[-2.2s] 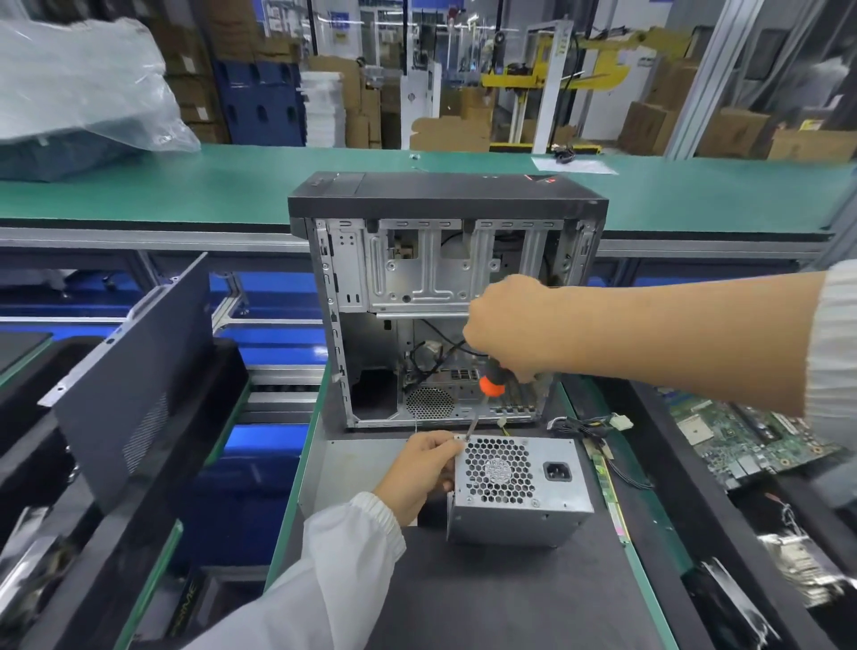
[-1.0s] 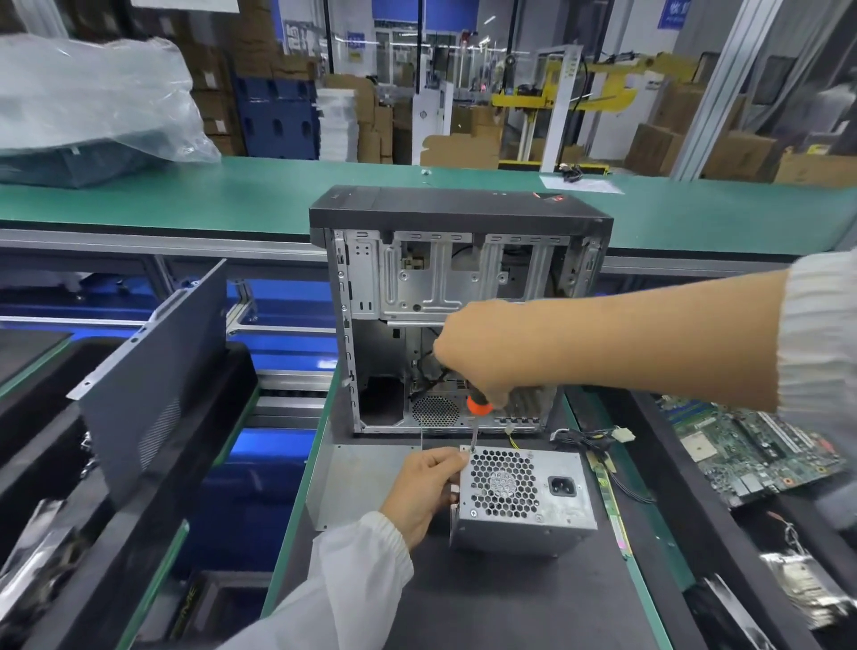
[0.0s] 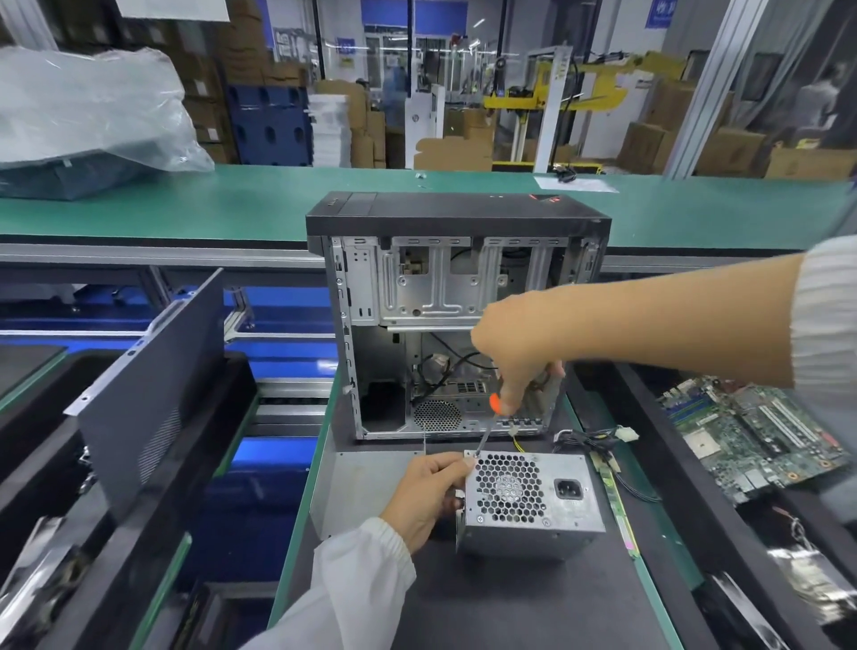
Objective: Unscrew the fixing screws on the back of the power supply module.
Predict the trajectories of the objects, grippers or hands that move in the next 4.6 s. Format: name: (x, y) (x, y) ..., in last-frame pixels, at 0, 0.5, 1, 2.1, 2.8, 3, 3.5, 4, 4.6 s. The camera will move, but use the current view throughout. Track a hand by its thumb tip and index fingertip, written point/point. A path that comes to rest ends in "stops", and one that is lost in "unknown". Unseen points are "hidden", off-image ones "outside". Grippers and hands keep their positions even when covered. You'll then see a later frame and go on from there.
orange and black screwdriver: (498, 403) (480, 425) (499, 401) (488, 398) (482, 392) (475, 391) (489, 367) (558, 387) (589, 405)
left hand: (477, 464)/(488, 476) (476, 465)/(489, 474) (476, 465)/(482, 467) (478, 454)/(485, 445) (475, 456)/(483, 446) (475, 453)/(483, 445) (473, 436)/(470, 436) (497, 418)/(518, 434) (502, 432)/(528, 434)
right hand: (499, 407)/(527, 366) (470, 381)/(452, 380) (483, 376)/(501, 352) (441, 380)/(498, 342) (440, 340)/(479, 326) (466, 370)/(444, 352) (473, 324)/(477, 293) (556, 337)/(563, 311) (596, 357)/(602, 327)

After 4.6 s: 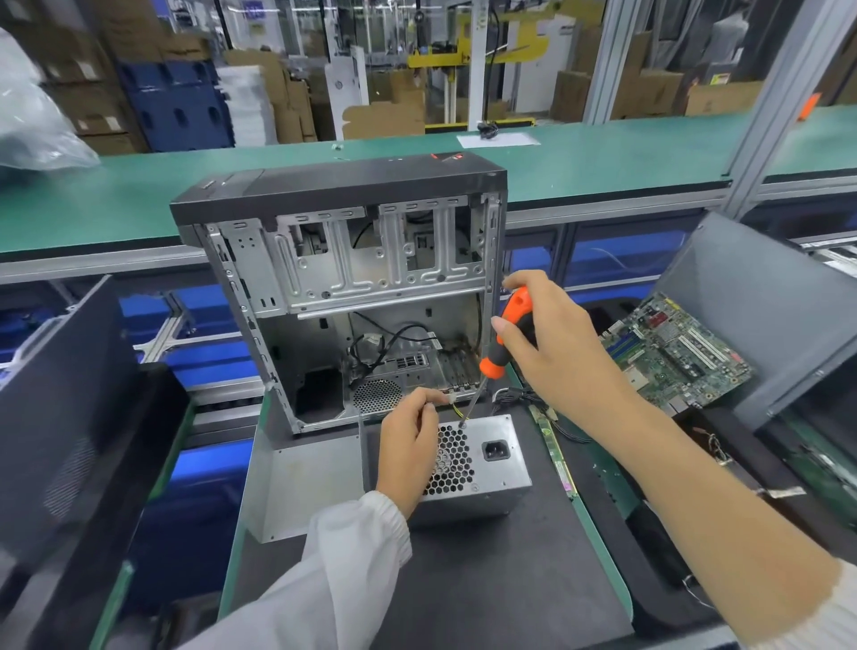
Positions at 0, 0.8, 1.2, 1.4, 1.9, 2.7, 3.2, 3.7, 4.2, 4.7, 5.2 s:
orange and black screwdriver: (493, 366) (493, 369) (475, 364) (470, 356) (471, 341) (455, 346) (457, 346) (459, 347) (461, 346) (480, 363) (481, 376)
left hand: (426, 404)/(450, 402) (435, 412)/(461, 409) (439, 410)/(462, 404) (441, 407)/(464, 404) (468, 379)/(480, 381) (467, 381)/(465, 391) (463, 378)/(468, 379) (461, 384)/(438, 413) (466, 387)/(434, 412) (471, 404)/(439, 419) (467, 415)/(449, 432)
right hand: (493, 316)/(498, 285) (487, 321)/(499, 299) (448, 309)/(473, 287) (454, 301)/(460, 282) (444, 274)/(460, 270) (424, 281)/(437, 262) (427, 288)/(442, 277) (432, 283)/(470, 272) (460, 285)/(455, 269) (471, 344)/(509, 352) (487, 371)/(518, 372)

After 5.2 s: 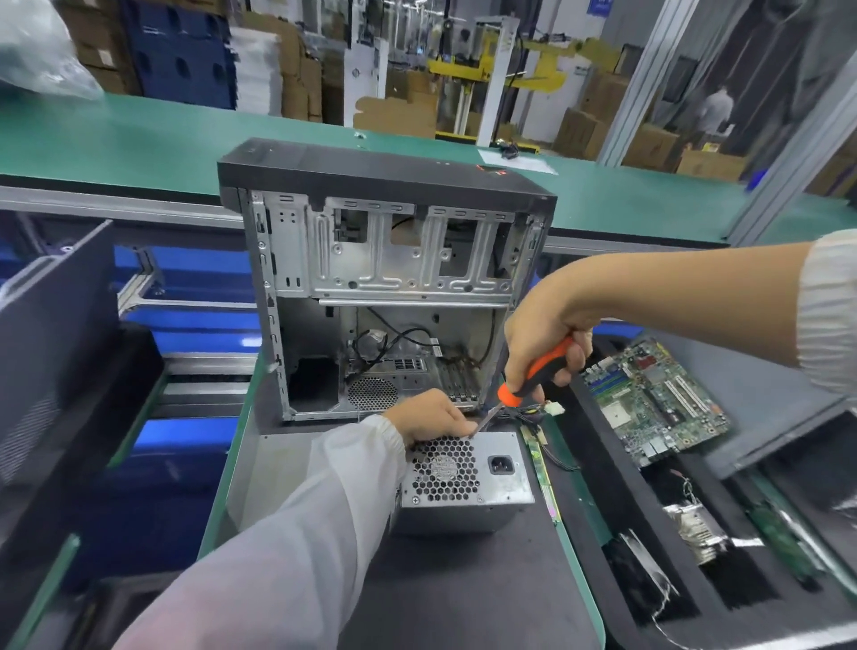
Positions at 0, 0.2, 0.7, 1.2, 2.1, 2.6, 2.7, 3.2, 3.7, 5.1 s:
orange and black screwdriver: (512, 394) (512, 398) (507, 395) (515, 412) (515, 409) (515, 408) (514, 406) (522, 412) (525, 410) (507, 382)
left hand: (476, 428)/(458, 443) (473, 425)/(455, 446) (479, 440)/(448, 449) (482, 447)/(454, 467) (483, 442)/(468, 467) (481, 436)/(446, 446) (479, 436)/(448, 454) (480, 431)/(450, 448) (482, 437)/(457, 459) (470, 439)/(484, 438)
right hand: (518, 390)/(549, 395) (517, 397)/(548, 388) (511, 401)/(540, 377) (520, 396)/(539, 403) unknown

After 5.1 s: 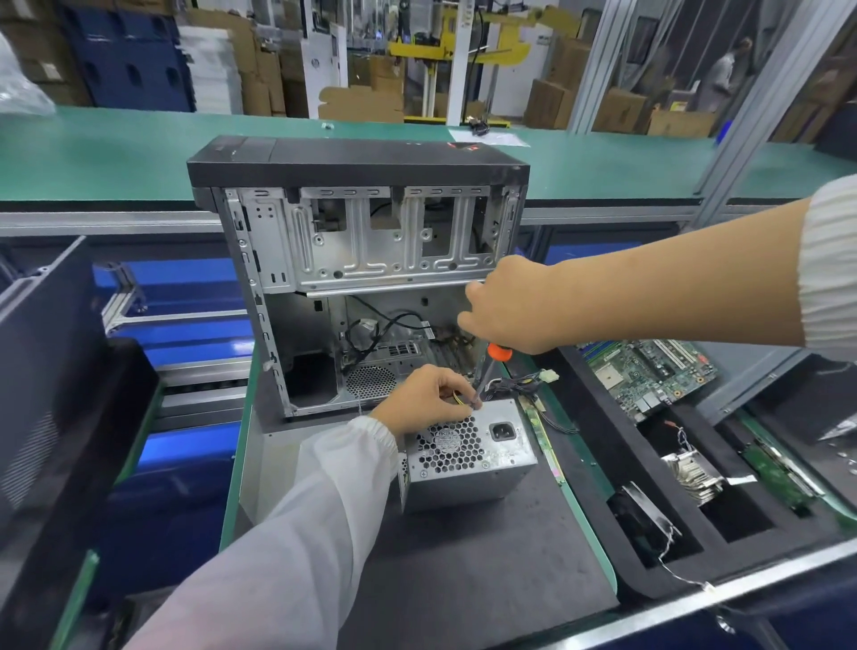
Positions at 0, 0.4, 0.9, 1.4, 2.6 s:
orange and black screwdriver: (499, 351) (505, 347) (492, 376) (472, 406) (459, 408)
left hand: (470, 411)/(483, 408) (474, 397)/(467, 397) (391, 422)/(393, 422) (414, 437)/(390, 479) (416, 439)/(387, 479)
right hand: (497, 320)/(474, 306) (517, 325)/(511, 312) (500, 370)/(501, 352) (477, 400)/(485, 385) (459, 405)/(472, 389)

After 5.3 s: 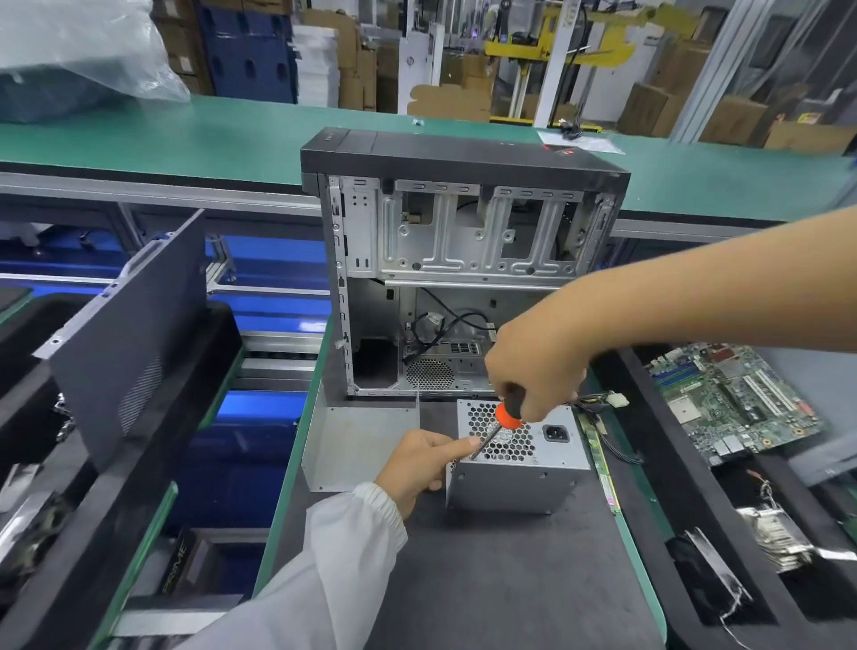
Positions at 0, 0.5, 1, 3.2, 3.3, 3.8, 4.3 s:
orange and black screwdriver: hidden hidden (506, 405) (513, 412) (513, 413) (580, 396) (602, 417)
left hand: (482, 439)/(457, 463) (484, 439)/(463, 465) (486, 440)/(462, 461) (478, 461)/(483, 454) (482, 459)/(483, 457) (480, 415)/(468, 426) (515, 404)/(514, 433)

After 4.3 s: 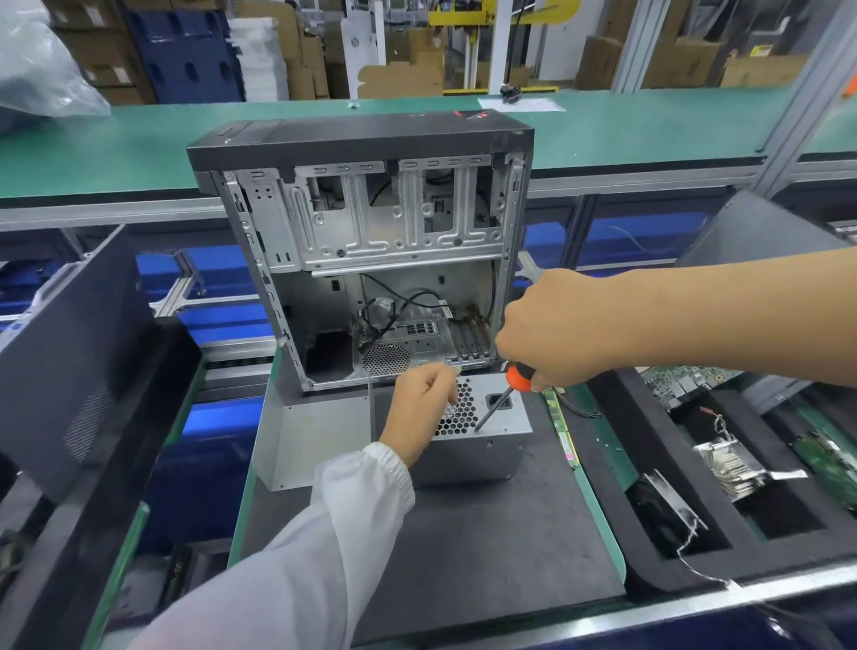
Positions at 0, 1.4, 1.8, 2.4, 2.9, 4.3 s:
orange and black screwdriver: (520, 377) hidden (484, 371) (493, 373) (504, 380) (493, 371)
left hand: (449, 376)/(450, 404) (465, 382)/(476, 392) (466, 383)/(478, 391) (490, 413)/(495, 417) (498, 408)/(513, 402) (495, 404)/(493, 404)

